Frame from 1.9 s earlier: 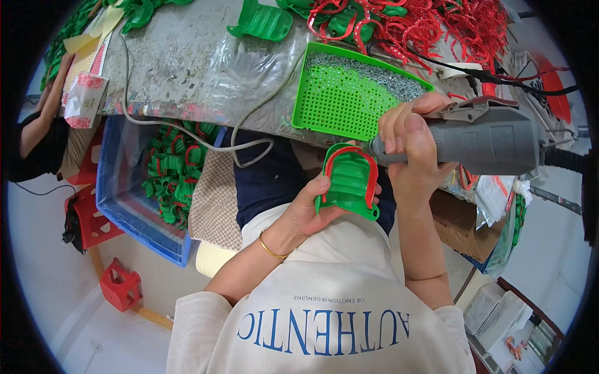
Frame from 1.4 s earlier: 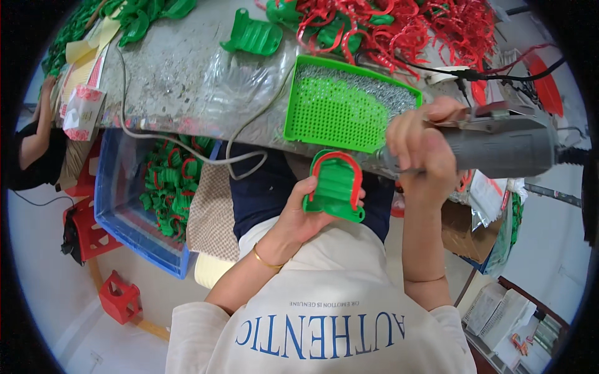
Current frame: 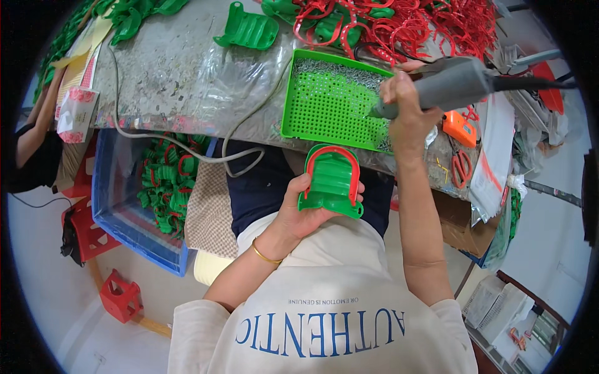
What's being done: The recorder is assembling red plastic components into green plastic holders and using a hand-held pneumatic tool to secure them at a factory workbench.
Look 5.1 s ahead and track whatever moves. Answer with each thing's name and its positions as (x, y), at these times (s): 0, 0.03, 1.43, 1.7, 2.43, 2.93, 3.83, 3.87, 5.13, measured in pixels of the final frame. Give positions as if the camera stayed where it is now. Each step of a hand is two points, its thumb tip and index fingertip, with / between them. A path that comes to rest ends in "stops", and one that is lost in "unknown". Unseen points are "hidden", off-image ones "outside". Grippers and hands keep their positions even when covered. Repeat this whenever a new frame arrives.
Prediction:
grey electric screwdriver: (438, 90) (444, 93) (429, 213) (433, 223) (441, 85) (427, 83) (349, 210) (347, 213) (313, 208)
left hand: (305, 172)/(350, 170) (305, 171)/(351, 169) (301, 174)/(340, 162) (297, 171)/(341, 161) (306, 173)/(351, 171) (305, 170)/(349, 168) (302, 163)/(339, 157) stops
right hand: (397, 73)/(403, 63) (402, 74)/(408, 63) (384, 174)/(394, 155) (394, 194)/(400, 171) (394, 70)/(400, 62) (386, 71)/(393, 64) (359, 153)/(359, 122) (353, 155)/(355, 124) (333, 175)/(341, 144)

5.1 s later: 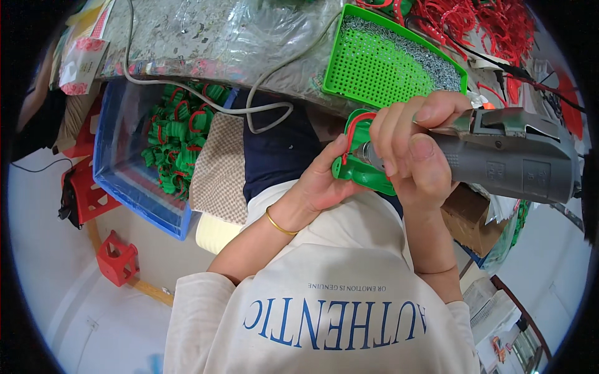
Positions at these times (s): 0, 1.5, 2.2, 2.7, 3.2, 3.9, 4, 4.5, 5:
grey electric screwdriver: (487, 159) (549, 214) hidden hidden hidden hidden hidden hidden hidden
green plastic holder with red trim: (363, 155) (346, 167) (167, 163) hidden hidden hidden hidden hidden hidden
green plastic holder: outside outside outside outside outside outside outside (205, 0) (348, 174)
left hand: (339, 131)/(375, 130) (315, 138)/(372, 134) (175, 173)/(182, 164) (225, 180)/(217, 172) (195, 154)/(193, 146) outside outside (208, 2)/(214, 2) (340, 160)/(363, 153)

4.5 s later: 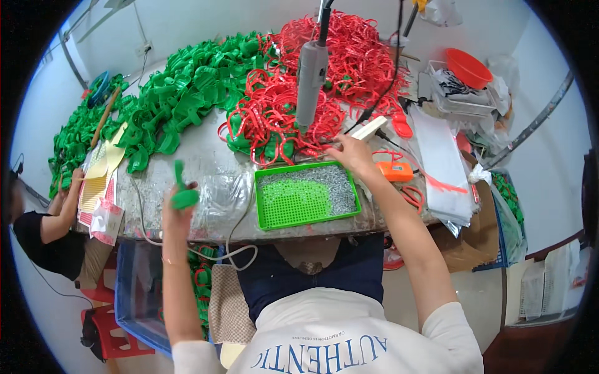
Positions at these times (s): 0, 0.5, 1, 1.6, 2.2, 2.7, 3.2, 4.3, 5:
green plastic holder: (183, 189) (303, 271) (287, 252) (310, 208) (301, 206) (300, 208) (290, 204) (295, 210) (299, 225)
red U-shaped plastic strip: hidden hidden (306, 151) (317, 175) (290, 190) (291, 200) (290, 193) (291, 197) (289, 202)
left hand: (185, 190)/(189, 188) (289, 264)/(306, 254) (260, 239)/(293, 231) (286, 205)/(309, 198) (292, 205)/(292, 195) (279, 204)/(292, 197) (275, 206)/(273, 188) (299, 217)/(278, 190) (280, 227)/(301, 209)
right hand: (331, 150)/(338, 141) (336, 130)/(339, 131) (323, 133)/(322, 139) (333, 203)/(333, 197) (316, 189)/(314, 178) (315, 192)/(315, 186) (306, 190)/(306, 189) (309, 197)/(310, 195) (342, 134)/(343, 124)

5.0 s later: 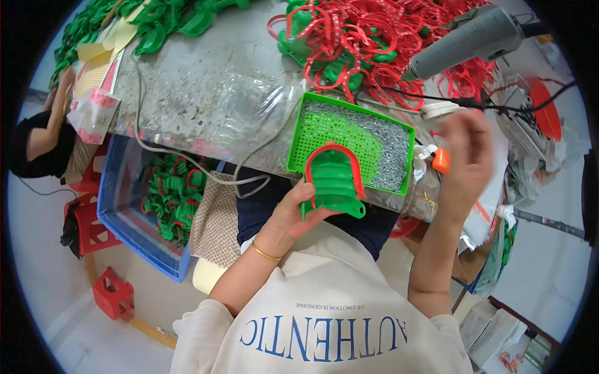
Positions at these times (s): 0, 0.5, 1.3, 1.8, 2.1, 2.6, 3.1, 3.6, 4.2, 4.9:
green plastic holder: (333, 183) (331, 173) (334, 174) (337, 178) (339, 188) (325, 189) (327, 188) (329, 189) (328, 193) (332, 201)
red U-shaped plastic strip: (333, 152) (330, 144) (337, 150) (343, 156) (341, 162) (325, 158) (325, 161) (329, 163) (329, 169) (332, 181)
left hand: (313, 187)/(341, 162) (326, 185)/(320, 134) (330, 194)/(321, 135) (343, 196)/(331, 140) (326, 194)/(342, 151) (291, 173)/(337, 165) (307, 192)/(328, 149) (316, 196)/(330, 152) (312, 195)/(338, 165) (324, 215)/(339, 172)
right hand: (450, 124)/(455, 110) (356, 156)/(355, 149) (354, 165)/(356, 162) (357, 169)/(360, 167) (360, 183)/(362, 165) (350, 190)/(341, 155) (350, 188)/(342, 157) (352, 188)/(345, 157) (342, 194)/(336, 157) (321, 202)/(323, 171)

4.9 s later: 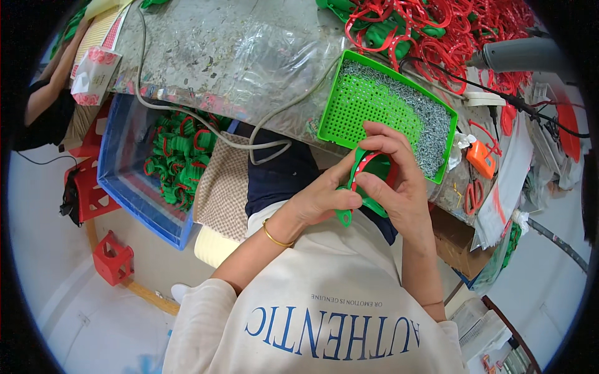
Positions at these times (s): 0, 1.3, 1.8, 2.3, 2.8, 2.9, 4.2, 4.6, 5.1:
grey electric screwdriver: (522, 54) (522, 54) (522, 54) (522, 54) (545, 76) (548, 86) (464, 119) (499, 154) (486, 176)
green plastic holder: (370, 180) (365, 174) (368, 174) (363, 181) (372, 195) (372, 195) (360, 191) stops
red U-shaped plastic strip: (373, 158) (374, 151) (377, 150) (368, 152) (382, 167) (381, 167) (369, 163) stops
left hand: (361, 197)/(376, 147) (365, 188)/(369, 132) (368, 190)/(371, 131) (350, 183)/(371, 143) (358, 186)/(390, 168) (356, 184)/(391, 170) (342, 176)/(380, 181) stops
right hand: (359, 181)/(366, 145) (388, 168)/(388, 162) (392, 166)/(393, 159) (386, 180)/(400, 160) (527, 84)/(512, 37) (536, 96)/(509, 31) (424, 97)/(434, 91) (457, 119)/(462, 105) (434, 142)/(443, 125)

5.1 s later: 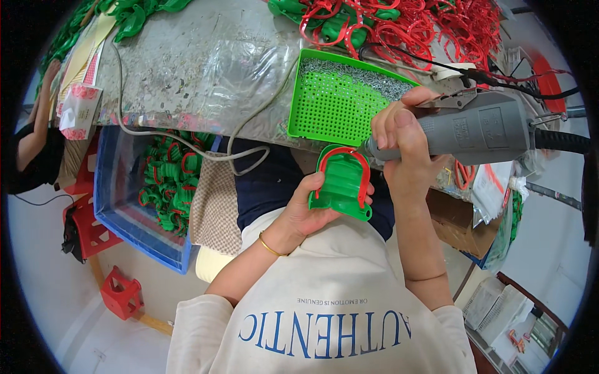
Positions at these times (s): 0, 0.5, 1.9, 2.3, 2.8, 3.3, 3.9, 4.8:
grey electric screwdriver: (459, 131) (460, 149) (431, 84) (470, 168) (463, 193) (451, 191) (489, 121) (428, 79)
left hand: (319, 171)/(363, 170) (319, 172)/(368, 172) (318, 169)/(361, 168) (319, 170)/(361, 167) (316, 169)/(358, 163) (313, 165)/(354, 160) (322, 175)/(360, 174) (312, 164)/(355, 166)
right hand: (395, 110)/(402, 92) (401, 121)/(408, 103) (389, 72)/(393, 62) (425, 142)/(427, 115) (408, 168)/(412, 145) (403, 172)/(408, 151) (430, 104)/(435, 88) (387, 69)/(393, 61)

